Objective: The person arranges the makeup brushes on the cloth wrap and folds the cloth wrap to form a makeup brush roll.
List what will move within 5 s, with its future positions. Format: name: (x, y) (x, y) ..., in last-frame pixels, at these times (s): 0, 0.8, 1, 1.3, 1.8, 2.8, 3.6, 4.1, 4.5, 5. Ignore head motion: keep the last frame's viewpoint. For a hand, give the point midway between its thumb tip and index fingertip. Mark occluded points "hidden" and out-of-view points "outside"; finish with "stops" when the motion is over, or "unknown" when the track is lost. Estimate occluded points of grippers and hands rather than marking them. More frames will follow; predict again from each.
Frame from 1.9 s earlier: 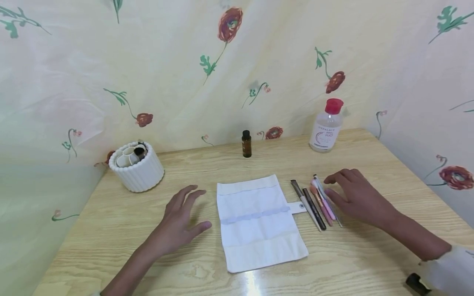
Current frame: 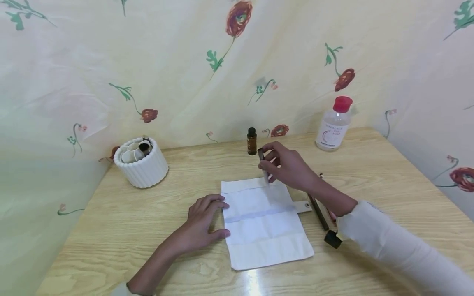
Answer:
brown-headed makeup brush with beige handle: (264, 170) (234, 199) (233, 207) (234, 218) (235, 223) stops
black makeup brush: (318, 210) (318, 210) (318, 210) (318, 210) (318, 210) (318, 209) (275, 176) (248, 191) (247, 212) (252, 225)
right hand: (268, 158) (238, 179) (238, 185) (236, 198) (241, 196) (314, 192) (279, 159) (254, 174) (249, 192) (253, 205)

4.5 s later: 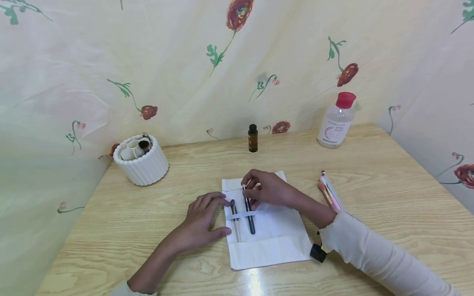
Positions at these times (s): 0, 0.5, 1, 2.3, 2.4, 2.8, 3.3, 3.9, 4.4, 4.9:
black makeup brush: (248, 210) (253, 223) stops
rose-gold makeup brush: (327, 196) (327, 196) hidden (321, 193) (316, 185) (285, 178) (260, 192) (264, 222) stops
right hand: (251, 190) (255, 203) (277, 183) (325, 186) (320, 180) (289, 168) (265, 181) (268, 207) (281, 192) (335, 192)

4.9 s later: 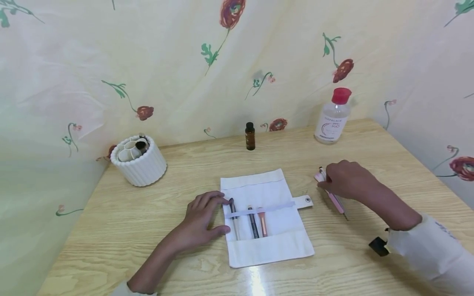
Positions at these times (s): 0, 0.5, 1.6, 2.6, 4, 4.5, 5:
pink makeup brush: (331, 196) (326, 194) (269, 180) (274, 218) stops
white makeup brush with gray tip: (327, 185) (327, 185) (327, 185) hidden (314, 179) (282, 177) (278, 200)
right hand: (332, 188) (332, 193) (275, 171) (287, 189) (317, 168) (284, 155) (279, 177)

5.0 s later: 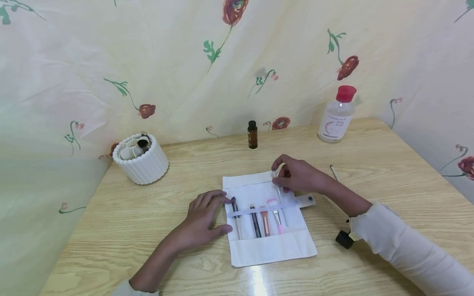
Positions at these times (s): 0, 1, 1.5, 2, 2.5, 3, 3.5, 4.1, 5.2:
white cloth brush wrap: (267, 216) (267, 216) (267, 216) (267, 216) (267, 216) (267, 216) (267, 216) (267, 216) (253, 192)
white makeup brush with gray tip: (281, 200) (284, 213) stops
thin white makeup brush with black tip: (335, 175) (335, 175) (344, 191) (333, 184) (306, 167) (291, 178) (293, 210) (254, 171) (254, 171)
left hand: (239, 215) (239, 215) (240, 215) (239, 215) (239, 215) (239, 215) (239, 215) (237, 211) (237, 230)
right hand: (281, 176) (329, 168) (341, 173) (329, 167) (309, 145) (296, 157) (294, 189) (294, 190) (297, 211)

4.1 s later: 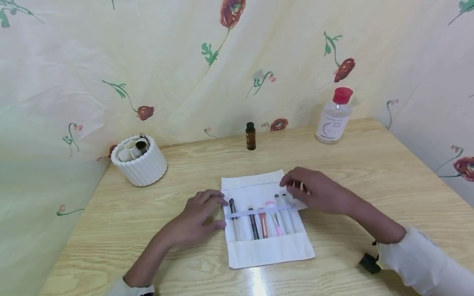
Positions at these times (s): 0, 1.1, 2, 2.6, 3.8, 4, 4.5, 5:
white cloth brush wrap: (265, 218) (251, 193) (251, 191) (251, 191) (251, 186) stops
left hand: (235, 212) (235, 230) (236, 212) (234, 220) (233, 210) (232, 205) stops
right hand: (291, 191) (295, 212) (298, 202) (296, 205) (298, 198) (297, 194) (299, 195) (297, 190)

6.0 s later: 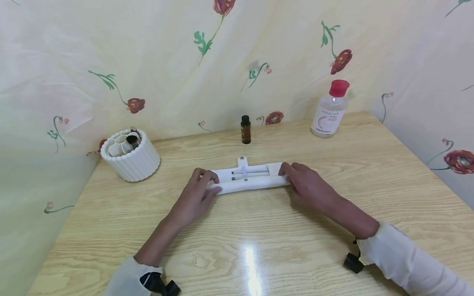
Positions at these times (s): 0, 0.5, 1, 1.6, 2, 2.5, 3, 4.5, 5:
left hand: (226, 186) (229, 187) (228, 183) (227, 173) (228, 175) (229, 179) stops
right hand: (294, 179) (293, 178) (285, 181) (282, 175) (275, 172) (253, 160) (250, 161) (251, 181) (254, 175)

